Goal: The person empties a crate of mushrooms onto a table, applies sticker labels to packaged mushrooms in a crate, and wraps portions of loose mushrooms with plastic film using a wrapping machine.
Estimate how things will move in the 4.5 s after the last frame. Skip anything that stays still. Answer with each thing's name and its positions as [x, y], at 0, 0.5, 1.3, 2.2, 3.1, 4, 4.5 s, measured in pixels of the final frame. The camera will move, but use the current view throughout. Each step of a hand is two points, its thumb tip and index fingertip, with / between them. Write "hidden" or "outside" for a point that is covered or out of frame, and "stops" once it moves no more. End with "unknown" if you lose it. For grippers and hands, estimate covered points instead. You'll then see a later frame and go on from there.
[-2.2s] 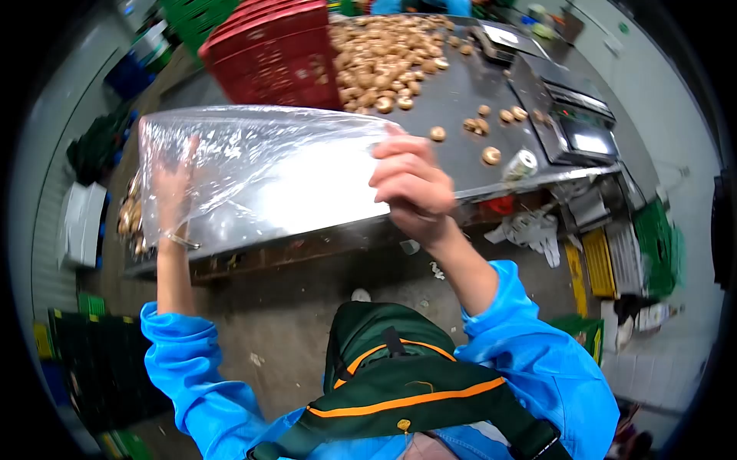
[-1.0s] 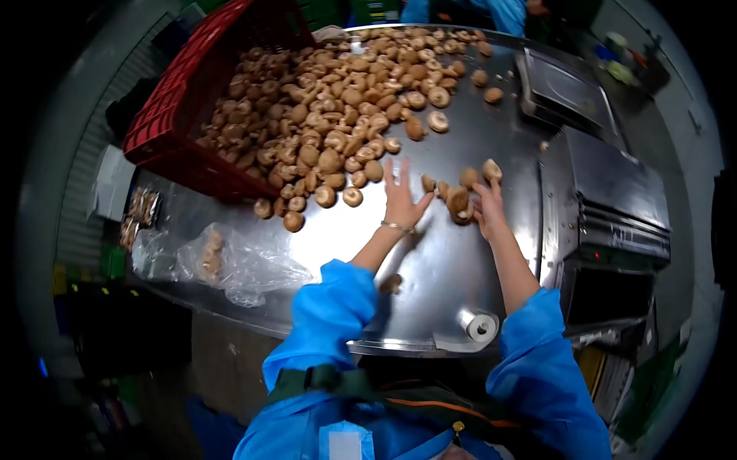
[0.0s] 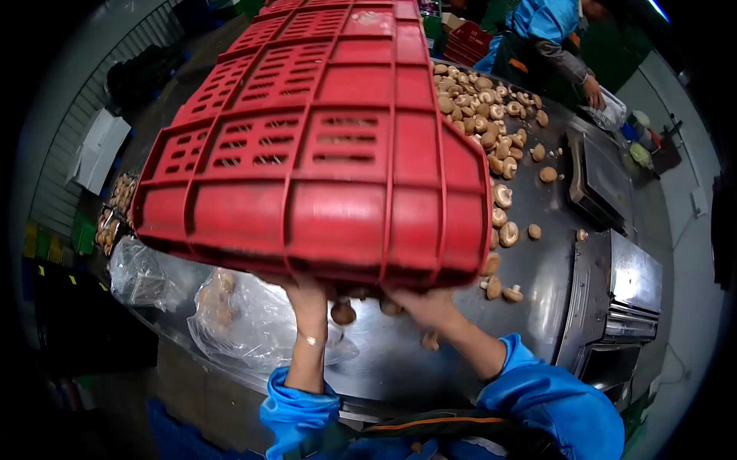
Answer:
red plastic crate: [317, 161] [287, 152] [335, 91] stops
roll of labels: [521, 404] [521, 404] [521, 404] [536, 345] [616, 438] hidden hidden
left hand: [283, 249]/[243, 248] [274, 219]/[247, 205] [470, 341]/[475, 298] [504, 324]/[525, 293] [593, 434]/[608, 418] unknown
right hand: [388, 282]/[397, 240] [362, 236]/[370, 224] [525, 391]/[551, 379] outside outside/[571, 459] outside outside

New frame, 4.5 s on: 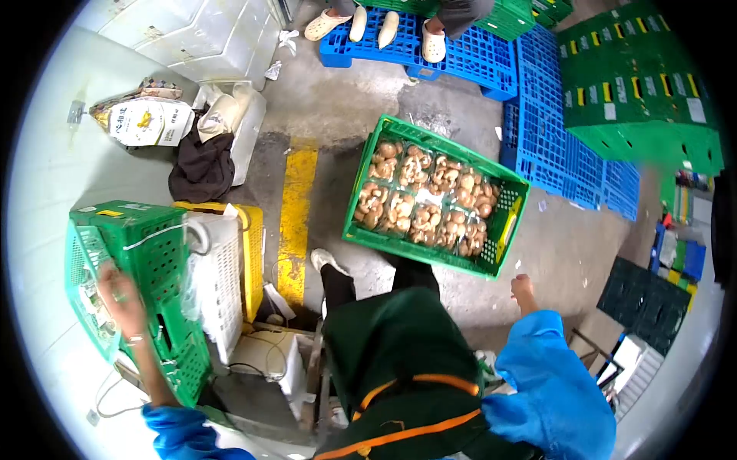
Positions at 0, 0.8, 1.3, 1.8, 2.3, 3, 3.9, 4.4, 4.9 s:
green crate of packaged mushrooms: [435, 198] [444, 230] [397, 432] outside [232, 436] outside stops
left hand: [121, 277]/[108, 262] [386, 268]/[384, 275] outside outside outside outside outside outside outside
right hand: [513, 281]/[517, 276] [549, 225]/[550, 219] [619, 385]/[627, 377] outside outside outside outside outside outside

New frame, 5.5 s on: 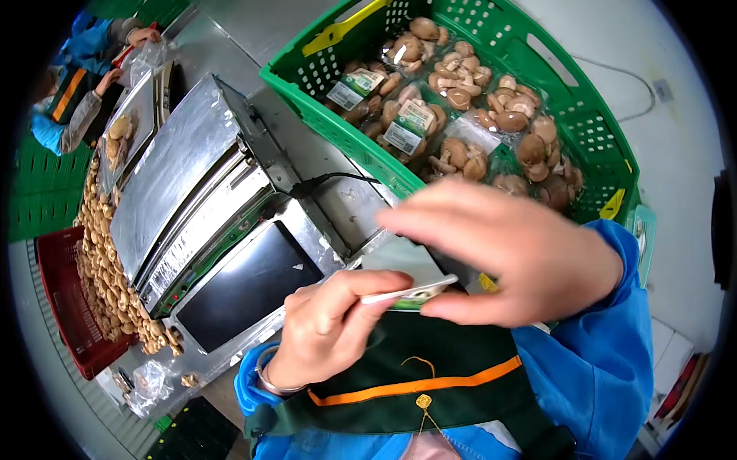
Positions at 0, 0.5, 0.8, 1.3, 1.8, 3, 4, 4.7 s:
strip of sticker labels: [405, 278] [367, 264] [407, 276] [417, 282] [453, 284] [427, 302] [468, 293] [401, 247]
green and white sticker label: hidden hidden hidden hidden hidden [572, 257] hidden [553, 244]
left hand: [392, 290]/[387, 282] [404, 302]/[343, 204] [408, 293]/[419, 280] [427, 260]/[420, 273] [460, 290]/[456, 280] [445, 315]/[446, 309] [499, 281]/[493, 277] [437, 304]/[447, 238]
right hand: [444, 287]/[400, 233] [461, 167]/[461, 147] [471, 160]/[489, 120] [499, 268]/[485, 237] [493, 304]/[486, 281] [585, 239]/[583, 230] [561, 259]/[552, 241] [570, 188]/[578, 175]

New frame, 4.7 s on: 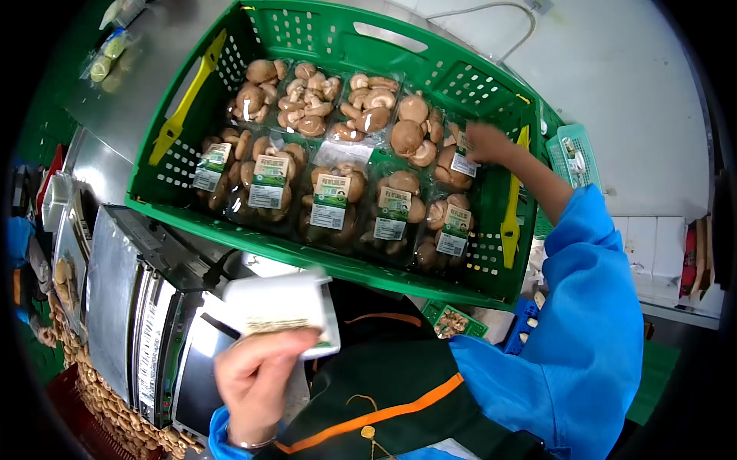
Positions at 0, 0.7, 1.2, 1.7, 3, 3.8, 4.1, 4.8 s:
strip of sticker labels: [282, 310] [354, 286] [351, 264] [368, 276] [348, 293] [317, 303] [307, 294] [268, 380]
left hand: [300, 368]/[277, 309] [353, 318]/[359, 312] [315, 288]/[287, 236] [338, 267]/[334, 240] [332, 327]/[332, 321] [259, 315]/[260, 315] [262, 307]/[261, 293] [239, 430]/[204, 381]
right hand: [467, 153]/[470, 135] [446, 106]/[440, 96] [398, 134]/[400, 128] [373, 271]/[373, 233] [319, 240]/[299, 234] [280, 318]/[240, 291] [186, 121]/[184, 117] [254, 82]/[257, 54]

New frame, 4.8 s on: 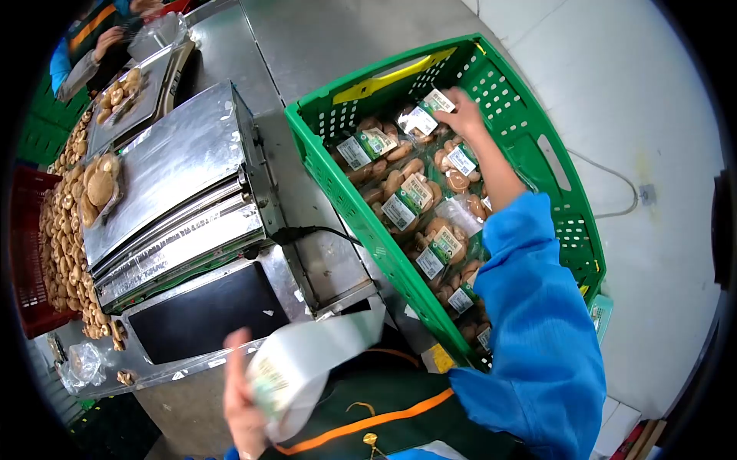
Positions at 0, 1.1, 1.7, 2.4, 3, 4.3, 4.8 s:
strip of sticker labels: [302, 368] [211, 386] [204, 373] stops
wrapped pack of mushrooms: [521, 242] [521, 242] [521, 242] [532, 239] [549, 246] [537, 237] [536, 239]
left hand: [270, 411]/[238, 335] [195, 381]/[201, 382] [153, 365]/[144, 357] [493, 228]/[524, 201] [493, 229]/[523, 204] [513, 235]/[510, 211] [511, 270]/[543, 254]
right hand: [441, 110]/[456, 89] [525, 211]/[533, 203] [549, 228]/[547, 229] [528, 230]/[545, 198] [559, 242]/[559, 235] [545, 256]/[550, 237] [543, 278]/[544, 268]

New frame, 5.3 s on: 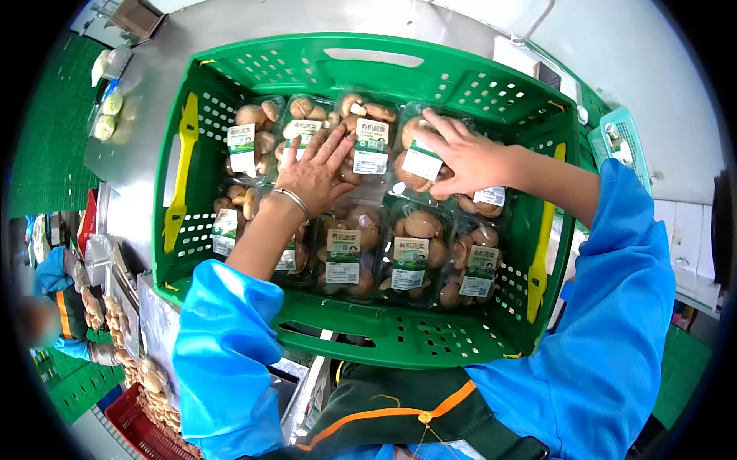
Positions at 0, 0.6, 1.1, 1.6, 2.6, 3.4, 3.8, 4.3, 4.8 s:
wrapped pack of mushrooms: [428, 155] [422, 157] [419, 160] [417, 150] [417, 167] hidden hidden hidden hidden
clear tray of mushrooms: [151, 377] [151, 377] [151, 377] [151, 377] [151, 377] [151, 377] [155, 380] [161, 391] [161, 391]
plastic wrapping film: hidden hidden hidden hidden hidden [216, 363] [216, 363] [226, 363] [231, 398]
left hand: [347, 185]/[352, 136] [340, 143]/[336, 141] [332, 146]/[330, 143] [281, 119]/[264, 110] [266, 167]/[262, 144] outside [166, 400]/[159, 393] [201, 429]/[199, 431] outside
right hand: [439, 191]/[415, 129] [416, 158]/[411, 111] [399, 147]/[410, 111] [345, 159]/[324, 129] [393, 145]/[383, 115] [137, 387]/[129, 368] [150, 367]/[145, 358] [199, 366]/[200, 355] [204, 421]/[214, 426]

